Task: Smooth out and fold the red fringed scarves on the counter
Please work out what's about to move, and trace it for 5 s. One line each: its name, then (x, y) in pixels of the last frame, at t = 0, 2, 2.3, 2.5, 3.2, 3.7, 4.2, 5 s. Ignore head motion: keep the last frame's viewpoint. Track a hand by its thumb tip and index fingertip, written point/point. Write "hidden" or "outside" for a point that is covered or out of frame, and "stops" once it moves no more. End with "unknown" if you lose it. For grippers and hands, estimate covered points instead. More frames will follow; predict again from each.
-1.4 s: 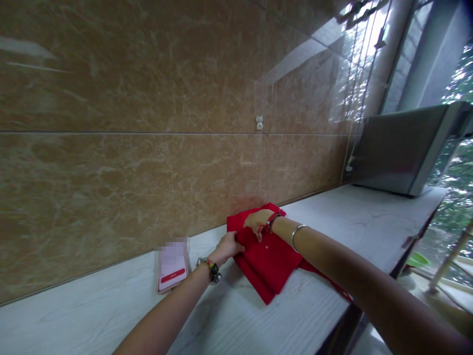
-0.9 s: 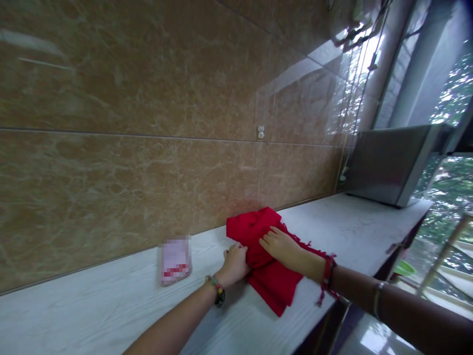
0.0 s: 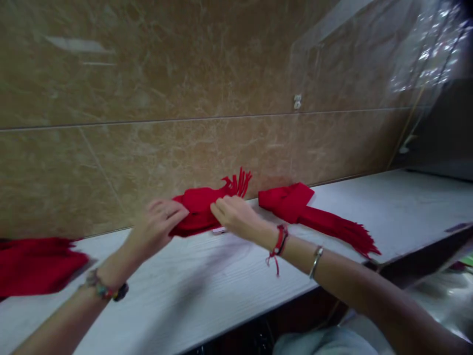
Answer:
red fringed scarf: (201, 209) (193, 272) (191, 272) (181, 275) (171, 270) (172, 274) (164, 274) (164, 269)
left hand: (170, 222)/(189, 217) (162, 268)/(171, 245) unknown
right hand: (216, 215)/(216, 216) (204, 236)/(205, 235) (204, 228)/(206, 228) (211, 216)/(213, 219) (232, 213)/(233, 214) (252, 223)/(254, 224) (235, 240)/(231, 228) (268, 252)/(260, 255)

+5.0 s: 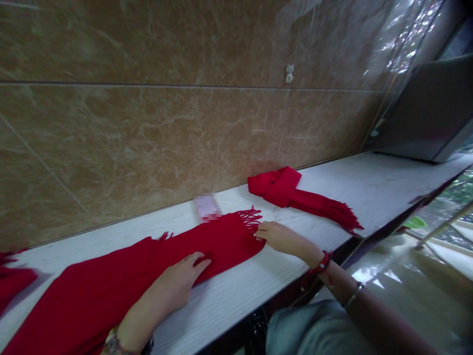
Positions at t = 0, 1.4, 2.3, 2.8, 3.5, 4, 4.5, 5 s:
red fringed scarf: (144, 276) (167, 266) (163, 267) (162, 267) (150, 264) (153, 264) (148, 272) (150, 271)
left hand: (186, 282)/(212, 260) (182, 236)/(184, 232) (180, 235)/(176, 238) (179, 235)/(173, 239) (221, 237)/(224, 228) (231, 248)/(231, 232) (234, 255)/(232, 235) (234, 256)/(233, 235)
right hand: (263, 240)/(255, 243) (233, 212)/(232, 212) (229, 208)/(230, 212) (231, 209)/(229, 204) (232, 209)/(228, 205) (259, 231)/(252, 233) (247, 226)/(243, 230) (254, 231)/(250, 236)

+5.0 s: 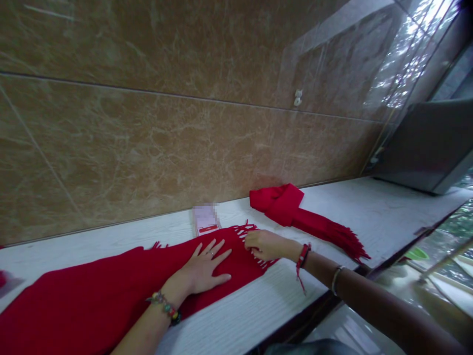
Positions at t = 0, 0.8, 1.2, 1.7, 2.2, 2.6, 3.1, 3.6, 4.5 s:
red fringed scarf: (137, 286) (146, 283) (141, 284) (140, 285) (142, 281) (143, 281) (142, 284) (140, 285) (142, 280)
right hand: (255, 249)/(251, 255) (294, 246)/(290, 252) (284, 258)/(283, 265) (240, 232)/(238, 235) (244, 228)/(240, 229) (246, 225)/(241, 227) (240, 227)/(236, 228) (243, 229)/(239, 231) (255, 243)/(249, 248)

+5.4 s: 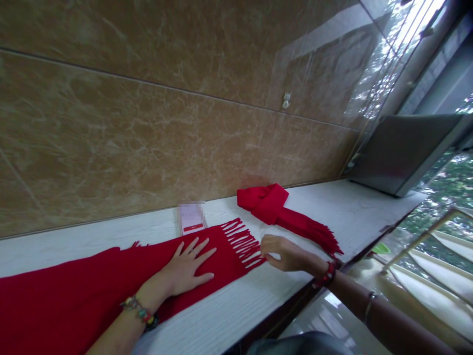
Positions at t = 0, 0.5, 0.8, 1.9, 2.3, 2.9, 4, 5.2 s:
red fringed scarf: (118, 286) (120, 286) (108, 293) (139, 296) (135, 299) (94, 317) (89, 321) (101, 310)
left hand: (215, 276)/(216, 250) (214, 275)/(216, 250) (217, 275)/(212, 246) (37, 300)/(26, 288) unknown
right hand: (270, 255)/(264, 261) (259, 251)/(252, 255) (216, 247)/(211, 232) (192, 276)/(184, 258) (193, 278)/(185, 260) unknown

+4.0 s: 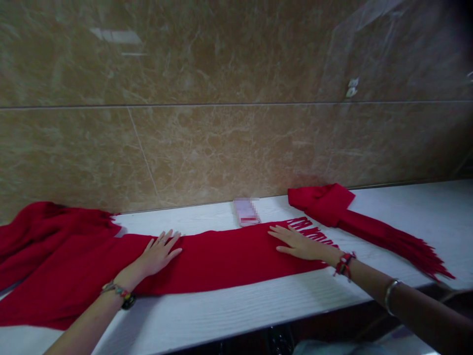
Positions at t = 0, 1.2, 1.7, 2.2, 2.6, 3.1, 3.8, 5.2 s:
red fringed scarf: (188, 264) (195, 259) (194, 270) (188, 274) (196, 272) (201, 271) (209, 272) (206, 242)
left hand: (178, 250)/(179, 236) (165, 240)/(165, 238) (141, 251)/(149, 251) (116, 286)/(126, 284) (159, 288)/(182, 277) (168, 282)/(190, 283) (191, 271)/(203, 265) (226, 255)/(238, 248)
right hand: (276, 246)/(268, 232) (289, 221)/(287, 223) (316, 238)/(306, 239) (325, 262)/(316, 264) (311, 265)/(296, 262) (311, 266)/(294, 265) (306, 257)/(294, 256) (271, 243)/(260, 229)

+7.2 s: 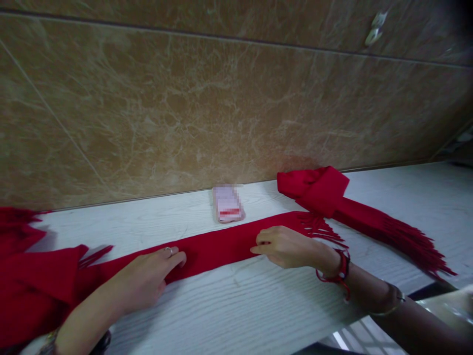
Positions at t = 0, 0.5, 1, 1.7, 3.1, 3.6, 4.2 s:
red fringed scarf: (191, 253) (163, 260) (161, 257) (170, 247) (175, 248) (161, 258) (161, 258)
left hand: (160, 275)/(184, 266) (210, 271)/(219, 249) (202, 269)/(215, 251) (204, 265)/(213, 256) (184, 263)/(203, 265) (205, 255)/(212, 236) (207, 262)/(205, 235)
right hand: (263, 251)/(254, 256) (252, 277)/(237, 246) (263, 243)/(257, 222) (286, 243)/(274, 235) (303, 237)/(286, 232) (261, 236)/(254, 216) (248, 247)/(245, 223)

